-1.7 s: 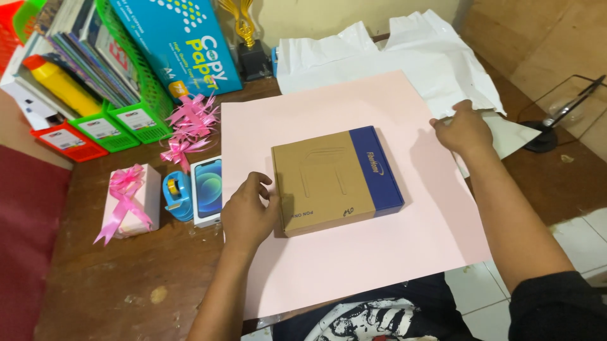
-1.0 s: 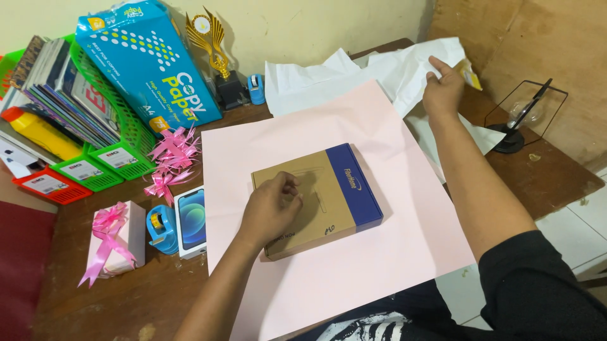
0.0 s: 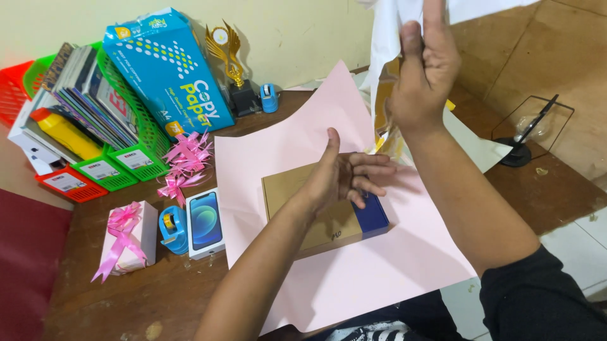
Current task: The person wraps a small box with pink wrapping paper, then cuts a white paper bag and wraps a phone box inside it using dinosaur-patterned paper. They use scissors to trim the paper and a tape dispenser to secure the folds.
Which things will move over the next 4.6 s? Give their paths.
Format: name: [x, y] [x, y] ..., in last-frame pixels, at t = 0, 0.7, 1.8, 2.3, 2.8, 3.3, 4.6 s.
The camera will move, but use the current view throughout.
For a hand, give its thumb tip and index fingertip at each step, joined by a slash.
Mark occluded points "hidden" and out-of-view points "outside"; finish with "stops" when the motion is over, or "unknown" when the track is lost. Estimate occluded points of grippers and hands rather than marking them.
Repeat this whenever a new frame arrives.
white wrapping paper with yellow dinosaur print: [398, 24] outside [308, 128] [290, 173] [231, 204] [193, 233] [171, 254]
pink wrapping paper sheet: [337, 208] [337, 208] [337, 208] [337, 208] [337, 208] [337, 208] [366, 170]
brown and blue cardboard box: [325, 206] [325, 206] [325, 206] [325, 206] [325, 206] [325, 206] [358, 165]
left hand: [331, 126]/[390, 159] [316, 101]/[300, 63] [235, 200]/[241, 199] [158, 250]/[169, 223] [57, 299]/[92, 266] [162, 282]/[169, 261] [350, 274]/[338, 238]
right hand: [406, 25]/outside [387, 74]/[379, 46] [376, 89]/[363, 95] [342, 145]/[333, 141] [326, 152]/[320, 158] [372, 159]/[398, 141] [421, 97]/[421, 100]

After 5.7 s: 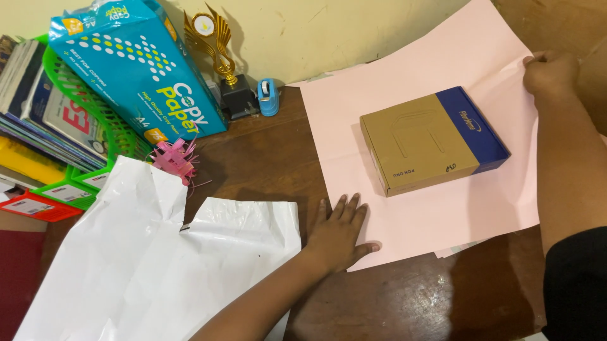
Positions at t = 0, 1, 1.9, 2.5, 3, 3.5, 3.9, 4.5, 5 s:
white wrapping paper with yellow dinosaur print: [161, 275] [161, 275] [161, 275] [161, 275] [161, 275] [161, 275] [161, 275] [167, 312] [179, 324]
pink wrapping paper sheet: [427, 147] [436, 157] [435, 158] [462, 180] [475, 171] [432, 217] stops
brown and blue cardboard box: [432, 139] [430, 145] [431, 144] [453, 107] [429, 109] [432, 148] stops
left hand: [379, 245]/[362, 204] [347, 234]/[320, 198] [347, 200]/[333, 192] [395, 159]/[391, 141] [462, 238]/[465, 219] outside/[342, 327] outside outside outside
right hand: [527, 61]/[527, 60] [385, 201]/[372, 157] [385, 191]/[379, 166] [429, 125]/[445, 85] [414, 164]/[416, 128] [374, 219]/[378, 198] [289, 231]/[292, 187] [293, 216]/[292, 214] [368, 217]/[365, 218]

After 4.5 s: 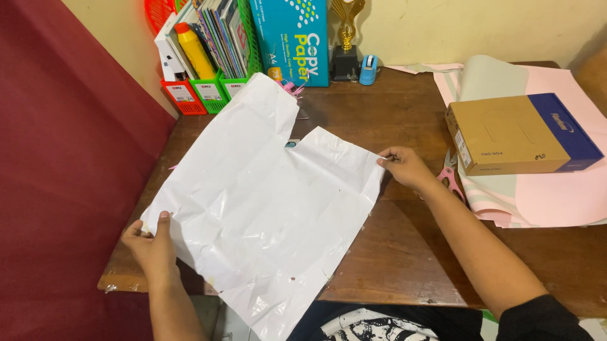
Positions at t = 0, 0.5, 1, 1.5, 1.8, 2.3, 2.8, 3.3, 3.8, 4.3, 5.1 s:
white wrapping paper with yellow dinosaur print: [266, 199] [309, 185] [358, 175] [369, 180] [372, 181] [378, 174] [379, 169] stops
white iPhone box: hidden hidden hidden [274, 171] [274, 171] [274, 171] [274, 171] [274, 171] [271, 167] [345, 151] [380, 198]
left hand: [166, 215]/[137, 221] [199, 140]/[142, 118] [277, 105]/[257, 46] [293, 137]/[272, 120] [314, 129]/[289, 96] [372, 210]/[360, 178] [299, 180]/[308, 168] [289, 197]/[257, 179] [275, 188]/[249, 171] [327, 198]/[307, 150] [352, 223]/[362, 187]
right hand: [378, 161]/[377, 160] [453, 170]/[449, 172] [449, 144]/[438, 149] [437, 181]/[441, 147] [443, 192]/[449, 176] [392, 236]/[387, 197] [378, 235]/[375, 208] [316, 232]/[312, 200] [318, 222]/[311, 202] [335, 215]/[329, 206] [391, 197]/[393, 176]

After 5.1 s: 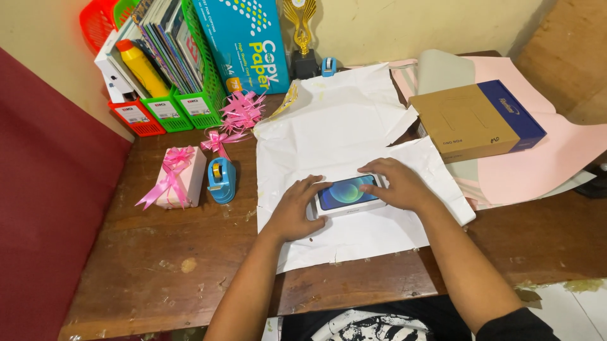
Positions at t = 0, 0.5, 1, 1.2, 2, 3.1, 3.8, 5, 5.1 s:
pink scissors: hidden hidden hidden hidden hidden hidden [417, 163] [489, 135] [494, 115]
left hand: [325, 221]/[329, 184] [331, 222]/[322, 180] [328, 223]/[319, 180] [328, 223]/[319, 180] [328, 222]/[318, 179] [329, 223]/[317, 178] [330, 224]/[318, 179] [329, 226]/[318, 177] [329, 221]/[317, 169]
right hand: [359, 190]/[358, 170] [367, 223]/[360, 178] [367, 221]/[358, 178] [367, 221]/[359, 177] [366, 181]/[372, 157] [447, 195]/[450, 181] [425, 211]/[422, 189] [527, 159]/[505, 143] [524, 161]/[509, 133]

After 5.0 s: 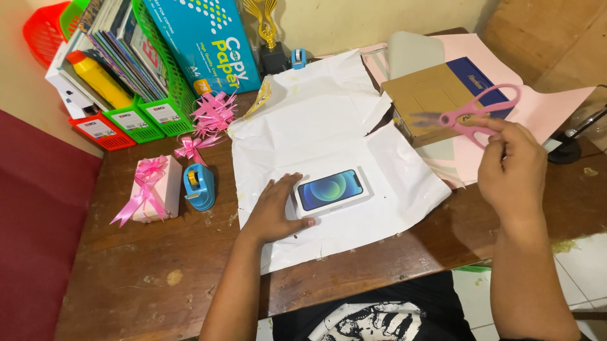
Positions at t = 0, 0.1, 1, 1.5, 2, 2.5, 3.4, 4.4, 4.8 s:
white iPhone box: [330, 191] [330, 191] [330, 191] [323, 192] [329, 188] [331, 195] [335, 197] [357, 179] [368, 170]
pink scissors: [460, 117] [462, 97] [274, 181] [256, 170] [277, 178] [277, 178] [272, 178] [270, 176] [318, 204]
left hand: [315, 223]/[299, 175] [314, 218]/[297, 167] [306, 183]/[304, 173] [261, 183]/[252, 164] [265, 192]/[261, 173] [265, 194]/[261, 174] [260, 195]/[253, 181] [279, 205]/[259, 192] [311, 226]/[301, 215]
right hand: [498, 137]/[477, 123] [496, 139]/[479, 114] [312, 199]/[305, 186] [321, 203]/[321, 184] [335, 186]/[345, 163] [335, 197]/[337, 177] [348, 166]/[359, 149] [409, 110]/[411, 93] [370, 107]/[370, 82]

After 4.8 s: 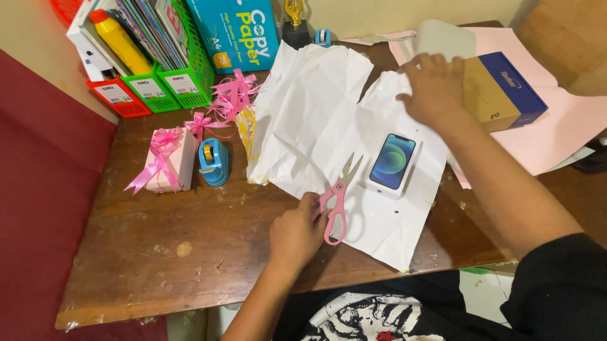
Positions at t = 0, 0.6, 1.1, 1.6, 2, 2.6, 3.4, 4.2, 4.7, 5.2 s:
pink scissors: [338, 192] [314, 197] [311, 208] [284, 216] [285, 239] [290, 245] [302, 225] [302, 223] [302, 221] [304, 218]
left hand: [327, 214]/[317, 202] [305, 230]/[292, 214] [300, 235]/[283, 221] [295, 243]/[274, 261] [287, 253]/[281, 286] [289, 264]/[273, 294] [302, 244]/[293, 263] [298, 245]/[288, 263] [302, 241]/[285, 267] [303, 239]/[284, 261]
right hand: [399, 97]/[402, 70] [341, 250]/[337, 206] [359, 238]/[358, 210] [324, 212]/[327, 207] [327, 201]/[333, 201] [324, 206]/[326, 203] [321, 213]/[323, 212] [320, 214]/[321, 212] stops

